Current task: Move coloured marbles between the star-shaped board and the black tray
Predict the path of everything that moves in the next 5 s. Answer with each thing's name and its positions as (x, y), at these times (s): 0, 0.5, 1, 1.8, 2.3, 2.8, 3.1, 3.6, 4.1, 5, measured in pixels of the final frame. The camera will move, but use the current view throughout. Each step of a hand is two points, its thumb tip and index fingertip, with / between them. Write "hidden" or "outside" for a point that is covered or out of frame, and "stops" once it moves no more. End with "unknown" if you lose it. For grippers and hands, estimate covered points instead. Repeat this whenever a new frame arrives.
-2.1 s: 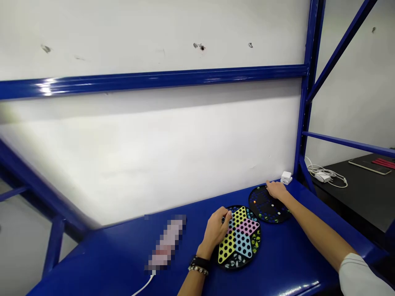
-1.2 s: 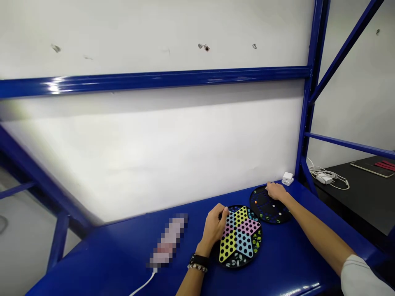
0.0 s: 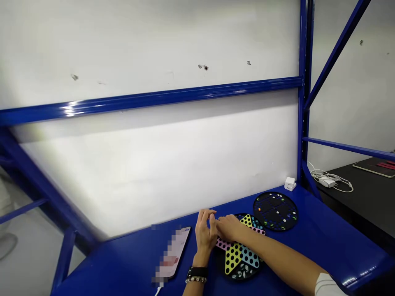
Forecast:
left hand: (211, 214)/(216, 215) (214, 214)/(218, 215) (220, 216)/(225, 217) (225, 222)/(226, 224) stops
right hand: (214, 230)/(216, 227) (214, 244)/(212, 227) (239, 233)/(236, 212) (292, 220)/(288, 212) (292, 217)/(292, 216) (285, 202)/(282, 199) (282, 201)/(282, 200) stops

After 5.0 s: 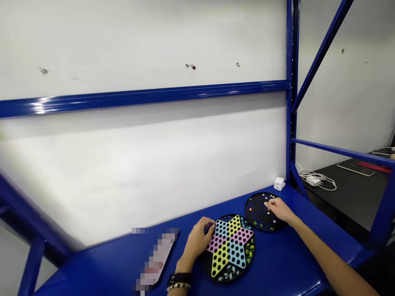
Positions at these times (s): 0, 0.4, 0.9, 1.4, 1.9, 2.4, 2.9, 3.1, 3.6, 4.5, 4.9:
left hand: (214, 225)/(216, 225) (214, 224)/(216, 226) (215, 224)/(216, 226) (213, 224)/(215, 225) (213, 225)/(215, 226) (212, 225)/(215, 226) (213, 224)/(215, 227) (213, 223)/(215, 228) (213, 221)/(215, 228) (204, 218)/(209, 223) (199, 218)/(204, 223)

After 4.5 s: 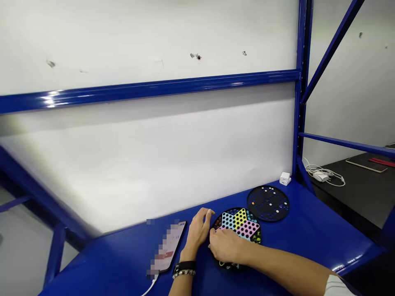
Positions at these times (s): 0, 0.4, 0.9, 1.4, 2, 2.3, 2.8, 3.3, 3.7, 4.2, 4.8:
round black tray with printed underside: (268, 204) (268, 204) (268, 204) (268, 204) (268, 204) (268, 204) (268, 204) (268, 204) (268, 204) (272, 198) (240, 236)
orange marble: (252, 203) (252, 203) (252, 203) (252, 203) (252, 203) (250, 204) (244, 205) (220, 235) hidden hidden hidden
right hand: (211, 247)/(212, 241) (202, 247)/(208, 246) (201, 245)/(206, 240) (202, 250)/(207, 245) (218, 260)/(212, 240) (252, 201)/(249, 199) (245, 206)/(243, 207) (220, 236)/(220, 239) (259, 212)/(258, 208) (271, 210)/(272, 214) (246, 193)/(249, 197)

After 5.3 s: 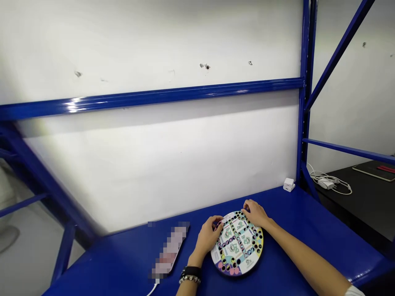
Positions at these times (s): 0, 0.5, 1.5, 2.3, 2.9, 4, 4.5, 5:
round black tray with printed underside: (236, 243) (237, 243) (236, 243) (259, 194) (260, 204) (269, 205) stops
right hand: (243, 209)/(245, 210) (244, 212)/(246, 215) (242, 216)/(245, 213) (274, 178)/(276, 179) (260, 211)/(255, 208) (256, 218)/(253, 208) (246, 216)/(248, 217) (246, 216)/(248, 220)

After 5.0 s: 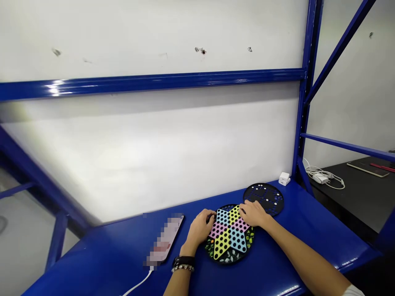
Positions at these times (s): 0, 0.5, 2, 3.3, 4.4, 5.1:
star-shaped checkers board: (230, 233) (230, 233) (230, 233) (230, 233) (227, 227) (225, 222)
left hand: (213, 215)/(216, 215) (212, 215)/(216, 214) (212, 216)/(216, 214) (212, 216)/(216, 214) (210, 214)/(212, 214) (208, 213)/(208, 214)
right hand: (240, 209)/(242, 212) (241, 209)/(246, 217) (248, 201)/(248, 202) (253, 200)/(254, 199) (244, 218)/(250, 219) (238, 214)/(242, 211)

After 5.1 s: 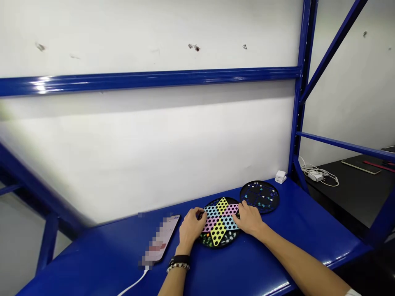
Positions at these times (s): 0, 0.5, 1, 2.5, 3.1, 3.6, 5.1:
right hand: (234, 213)/(238, 210) (236, 212)/(239, 211) (238, 211)/(239, 214) (234, 216)/(238, 217) (234, 215)/(238, 220) (235, 214)/(239, 222) (233, 213)/(237, 219)

